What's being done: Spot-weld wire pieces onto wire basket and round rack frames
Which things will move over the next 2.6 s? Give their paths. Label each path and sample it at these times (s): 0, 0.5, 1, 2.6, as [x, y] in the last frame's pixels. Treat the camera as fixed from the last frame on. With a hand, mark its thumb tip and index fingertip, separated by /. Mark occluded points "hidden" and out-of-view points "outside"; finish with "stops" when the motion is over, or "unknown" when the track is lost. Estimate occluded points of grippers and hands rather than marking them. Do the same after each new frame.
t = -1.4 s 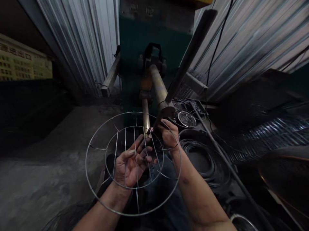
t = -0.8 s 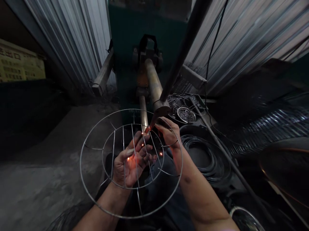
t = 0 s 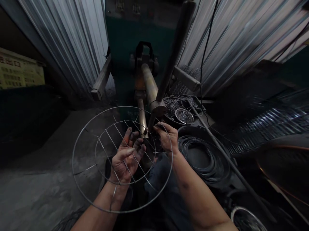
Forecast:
round wire rack frame: [124, 156] [124, 152] [127, 157] [129, 148]
left hand: [133, 149]/[131, 129] [133, 144]/[130, 128] [137, 152]/[133, 130] [84, 175]/[54, 166]
right hand: [153, 127]/[155, 127] [152, 123]/[152, 124] [162, 140]/[163, 138] [166, 152]/[168, 140]

